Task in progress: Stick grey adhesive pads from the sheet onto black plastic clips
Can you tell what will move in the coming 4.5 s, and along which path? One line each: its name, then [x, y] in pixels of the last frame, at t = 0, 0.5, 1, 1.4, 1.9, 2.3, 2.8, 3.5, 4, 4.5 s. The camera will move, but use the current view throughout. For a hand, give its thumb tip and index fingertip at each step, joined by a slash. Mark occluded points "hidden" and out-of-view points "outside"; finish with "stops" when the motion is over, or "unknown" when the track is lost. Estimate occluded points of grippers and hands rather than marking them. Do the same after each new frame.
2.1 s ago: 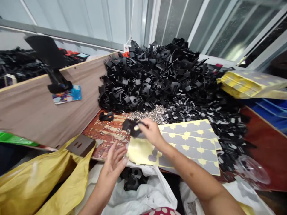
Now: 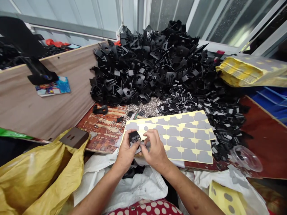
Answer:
black plastic clip: [135, 139] [131, 167] [124, 176] [124, 176] [124, 176] [124, 176] [124, 176] [124, 176] hidden hidden
black plastic clip: hidden hidden [138, 98] [132, 147] [136, 146] [127, 143] [128, 141] [127, 143] [122, 152] [124, 176]
grey adhesive pad: hidden [132, 127] [132, 127] [132, 127] [132, 127] [123, 136] [128, 146] [126, 149] [125, 161] hidden
left hand: [139, 140]/[135, 132] [126, 171]/[133, 157] [117, 163]/[122, 159] [128, 145]/[130, 135] [135, 146]/[141, 137] [129, 142]/[132, 136] [117, 135]/[124, 130] [121, 146]/[122, 133] [125, 154]/[121, 145] [106, 123]/[102, 116]
right hand: [145, 144]/[142, 136] [149, 123]/[148, 126] [140, 103]/[136, 105] [133, 151]/[132, 148] [140, 131]/[137, 128] [131, 138]/[132, 134] [135, 141]/[136, 140] [134, 144]/[133, 146] [138, 149]/[142, 138] [155, 150]/[149, 140]

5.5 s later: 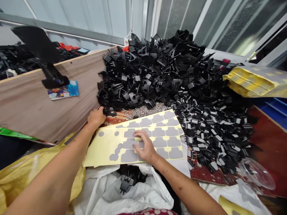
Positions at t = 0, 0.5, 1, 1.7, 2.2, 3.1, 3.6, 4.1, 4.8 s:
black plastic clip: [109, 112] [109, 112] [133, 136] [140, 151] [142, 153] [139, 157] [139, 162] [139, 162] [126, 189]
grey adhesive pad: [129, 156] [129, 156] [129, 156] [147, 158] [143, 159] [145, 161] [141, 167] [140, 169] hidden
left hand: [106, 116]/[105, 110] [109, 112]/[107, 108] [136, 130]/[134, 125] [137, 141]/[140, 137] [138, 144]/[143, 142] [143, 156]/[136, 147] [145, 165]/[139, 147] [140, 164]/[141, 157] [122, 193]/[129, 179]
right hand: [135, 146]/[134, 138] [150, 154]/[146, 156] [141, 165]/[136, 164] [155, 153]/[157, 151] [152, 154]/[153, 153] [149, 161]/[150, 157] [148, 160]/[145, 158] [150, 156]/[147, 158] [140, 155]/[136, 144]

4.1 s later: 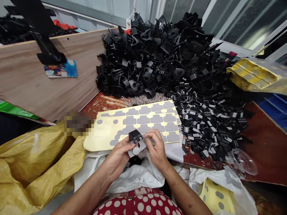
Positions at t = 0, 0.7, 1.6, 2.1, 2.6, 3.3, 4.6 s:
black plastic clip: [136, 140] [124, 165] hidden hidden hidden hidden hidden
black plastic clip: hidden hidden [166, 91] [145, 133] [148, 122] [147, 133] [125, 122]
grey adhesive pad: hidden hidden [145, 141] [144, 144] [143, 148] [147, 140] [144, 139]
left hand: [137, 144]/[138, 139] [119, 169]/[126, 159] unknown
right hand: [147, 138]/[144, 140] [137, 139]/[134, 128] [167, 90]/[166, 91] [155, 136]/[154, 131] [156, 154]/[153, 154] [157, 136]/[158, 134] [154, 137]/[155, 137]

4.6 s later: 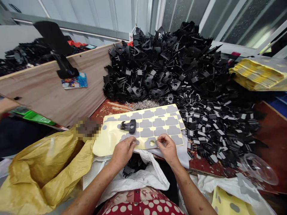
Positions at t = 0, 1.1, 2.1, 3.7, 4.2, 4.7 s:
black plastic clip: [129, 126] [129, 126] [143, 142] [131, 140] [135, 165] hidden
grey adhesive pad: [148, 143] [151, 142] [143, 149] [137, 145] hidden hidden
left hand: [134, 143]/[136, 143] [124, 129]/[116, 136] [136, 132]/[145, 131] [139, 140]/[132, 131] [130, 165]/[136, 157] unknown
right hand: [157, 141]/[158, 140] [157, 140]/[159, 139] [151, 145]/[152, 144] [148, 145]/[151, 137] [161, 124]/[156, 124] [172, 96]/[168, 96]

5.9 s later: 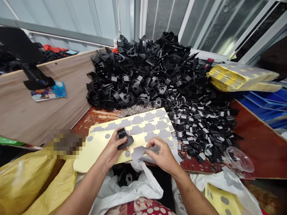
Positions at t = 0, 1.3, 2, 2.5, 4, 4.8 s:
black plastic clip: [124, 139] [129, 148] [132, 149] [109, 154] [128, 178] [128, 178]
black plastic clip: hidden hidden hidden hidden [170, 107] [131, 127]
grey adhesive pad: [139, 153] [132, 157] [131, 159] [113, 157] hidden hidden
left hand: [128, 138]/[124, 129] [133, 149]/[125, 142] [130, 154]/[130, 146] [114, 155]/[112, 148] unknown
right hand: [148, 152]/[147, 150] [137, 153]/[136, 144] [140, 150]/[139, 150] [143, 151]/[140, 154] [170, 106]/[168, 106] [133, 143]/[127, 141]

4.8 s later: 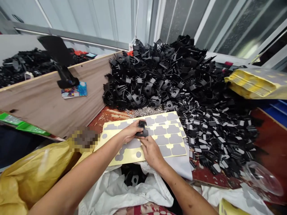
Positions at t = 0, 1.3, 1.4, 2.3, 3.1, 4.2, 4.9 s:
black plastic clip: [142, 129] [121, 127] [121, 127] [121, 127] [123, 125] [130, 157] [140, 170]
grey adhesive pad: hidden [147, 146] [147, 148] [160, 144] [155, 150] [163, 149] [141, 171]
left hand: [143, 130]/[143, 121] [138, 149]/[135, 150] [139, 150]/[135, 153] [134, 152]/[128, 158] [124, 122]/[115, 121] [132, 157]/[129, 143] [133, 154]/[141, 149]
right hand: [143, 145]/[137, 142] [159, 149]/[158, 148] [158, 151]/[158, 148] [170, 148]/[170, 149] [167, 153]/[166, 154] [175, 152]/[175, 152] [152, 168]/[152, 170]

